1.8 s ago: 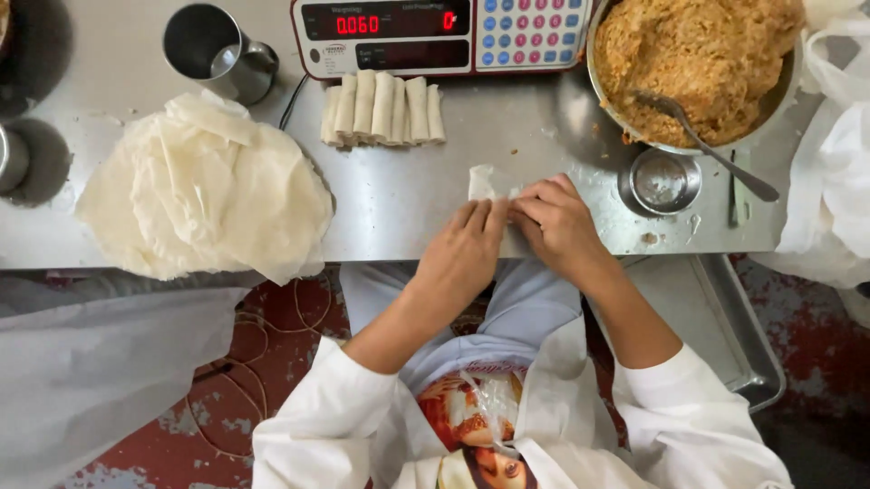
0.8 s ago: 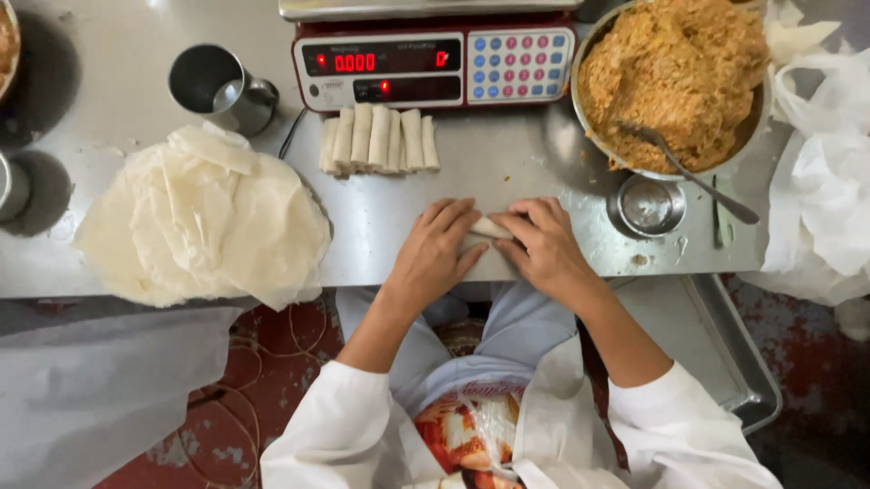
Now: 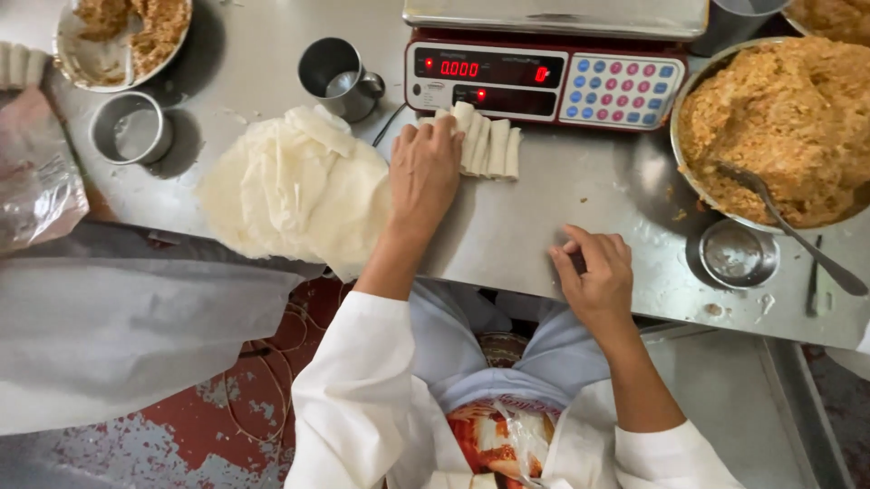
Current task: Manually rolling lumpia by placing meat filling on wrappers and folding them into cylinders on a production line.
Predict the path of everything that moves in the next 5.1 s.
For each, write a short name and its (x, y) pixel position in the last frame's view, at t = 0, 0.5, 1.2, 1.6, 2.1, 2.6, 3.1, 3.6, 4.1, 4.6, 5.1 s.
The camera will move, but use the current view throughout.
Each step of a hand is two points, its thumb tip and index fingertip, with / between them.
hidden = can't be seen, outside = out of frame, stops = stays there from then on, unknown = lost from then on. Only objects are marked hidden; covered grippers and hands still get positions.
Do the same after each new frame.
lumpia wrapper: hidden (285, 120) (552, 297) (554, 239) (532, 308) (551, 258) (560, 254) stops
metal fork: (786, 227) (786, 227) (786, 227) (786, 227) (786, 227) (786, 227) (786, 227) (805, 188) (768, 195) (641, 271) (783, 176)
left hand: (461, 134)/(448, 122) (270, 122)/(277, 122) (480, 234)/(548, 241) (540, 299)/(549, 262) (544, 279)/(535, 241) (508, 281)/(513, 279) (554, 325)/(568, 239) (546, 332)/(593, 278) unknown
right hand: (553, 247)/(564, 230) (550, 245)/(555, 237) (590, 259)/(590, 256) (557, 291)/(569, 261) (591, 303)/(593, 293) (598, 296)/(583, 291) (570, 218)/(575, 196) (834, 227)/(815, 201) (791, 237)/(780, 217) (669, 284)/(651, 272) (801, 194)/(782, 187)

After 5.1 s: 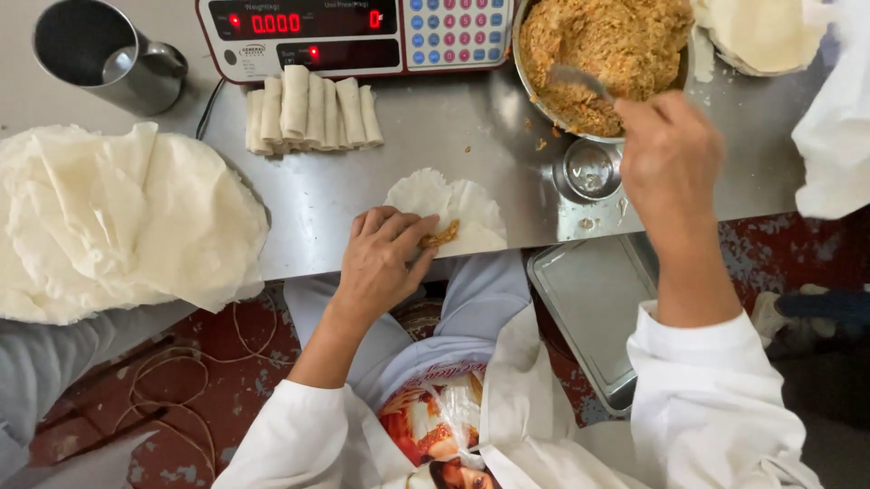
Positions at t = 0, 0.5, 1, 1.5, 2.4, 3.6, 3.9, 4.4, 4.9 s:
metal fork: (612, 99) (513, 233) (607, 103) (505, 237) (626, 136) stops
left hand: (434, 246)/(435, 225) (455, 253)/(432, 197) (458, 250)/(454, 223) (454, 251)/(436, 211) (425, 257)/(406, 220) (574, 56)/(517, 55) (557, 71)/(504, 67) (426, 183)/(402, 130) (397, 264)/(384, 240)
right hand: (628, 113)/(613, 110) (543, 235)/(525, 227) (628, 114)/(613, 114) (531, 239)/(514, 239) (457, 186)/(449, 170) (497, 142)/(529, 106) (476, 165)/(476, 140) (574, 243)/(570, 230) (558, 250)/(556, 247)

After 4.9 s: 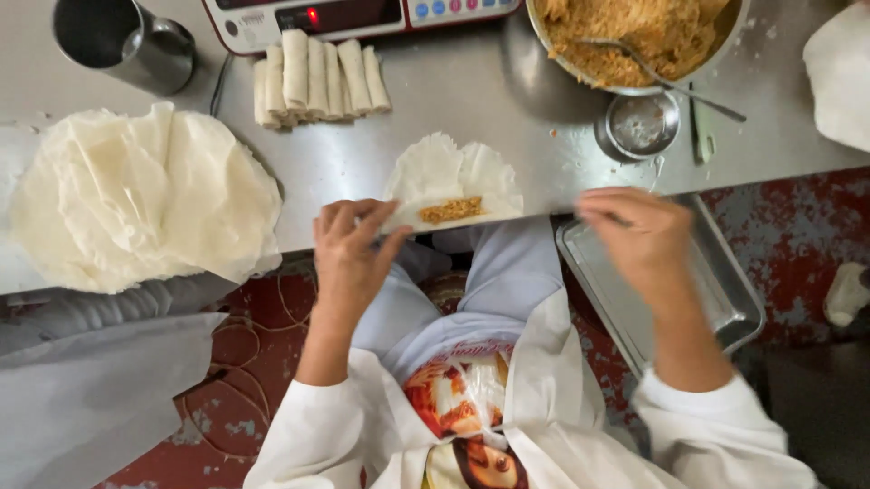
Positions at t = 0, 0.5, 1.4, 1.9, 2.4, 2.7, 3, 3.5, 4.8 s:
lumpia wrapper: (453, 183) (453, 183) (451, 187) (452, 178) (454, 183) (453, 181) (450, 177) (447, 167) (448, 145)
left hand: (409, 229)/(394, 205) (433, 245)/(419, 196) (408, 223)/(375, 193) (478, 218)/(468, 192) (490, 243)/(460, 183) (460, 213)/(454, 168) (454, 222)/(464, 189) (448, 194)/(444, 188) (438, 154)/(437, 132)
right hand: (581, 211)/(578, 208) (484, 221)/(472, 192) (505, 208)/(511, 204) (502, 186)/(504, 160) (483, 177)/(481, 116) (474, 162)/(464, 140) (463, 213)/(465, 199) (459, 180)/(463, 178) (457, 144)/(454, 132)

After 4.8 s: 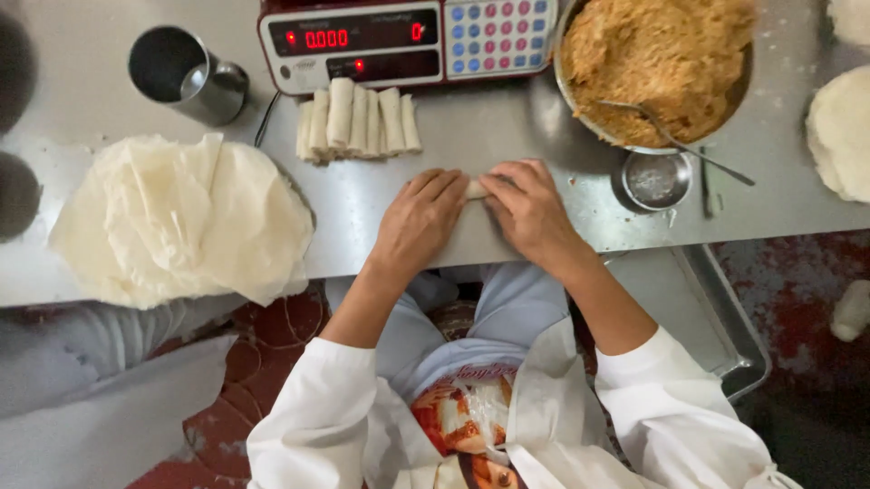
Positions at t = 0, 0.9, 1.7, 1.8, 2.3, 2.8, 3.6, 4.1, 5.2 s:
lumpia wrapper: (476, 189) (359, 125) stops
lumpia wrapper: hidden hidden (319, 167) (430, 224) (450, 261) (451, 256) (469, 221) (472, 212) (472, 212)
metal fork: (676, 141) (676, 141) (676, 141) (676, 141) (676, 141) (676, 141) (676, 141) (676, 141) (747, 106)
left hand: (467, 197)/(466, 177) (283, 148)/(267, 142) (319, 177)/(291, 138) (410, 216)/(400, 167) (459, 227)/(445, 243) (410, 254)/(408, 256) (421, 261)/(440, 252) (502, 267)/(510, 229) (495, 278)/(502, 212)
right hand: (486, 190)/(482, 179) (488, 213)/(491, 198) (472, 212)/(479, 178) (467, 217)/(462, 179) (469, 237)/(476, 228) (480, 266)/(487, 232) (530, 240)/(517, 237) (562, 218)/(554, 211) (749, 153)/(736, 133)

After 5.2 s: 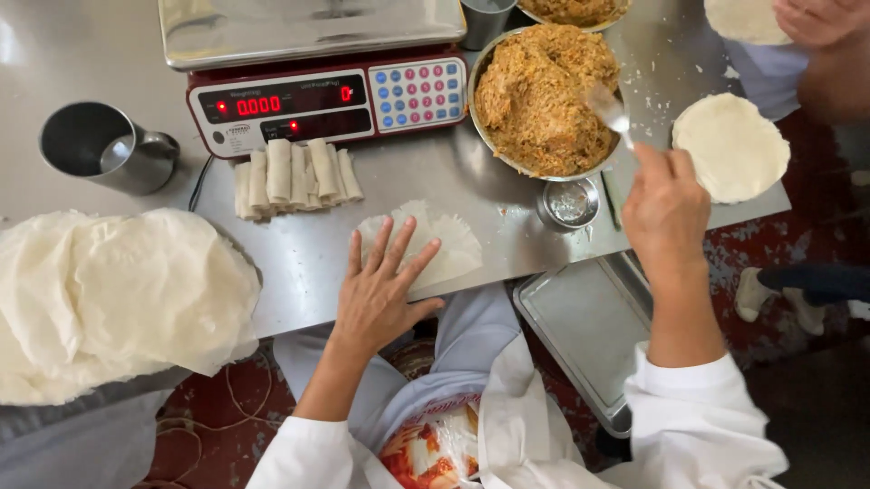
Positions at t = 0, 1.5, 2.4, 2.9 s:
metal fork: (627, 137) (585, 157) (467, 262) (565, 162)
left hand: (446, 304)/(444, 241) (448, 304)/(436, 237) (430, 268)/(424, 235) (409, 282)/(404, 252)
right hand: (636, 174)/(623, 159) (599, 175)/(580, 166) (491, 260)/(475, 263) (555, 188)/(543, 176)

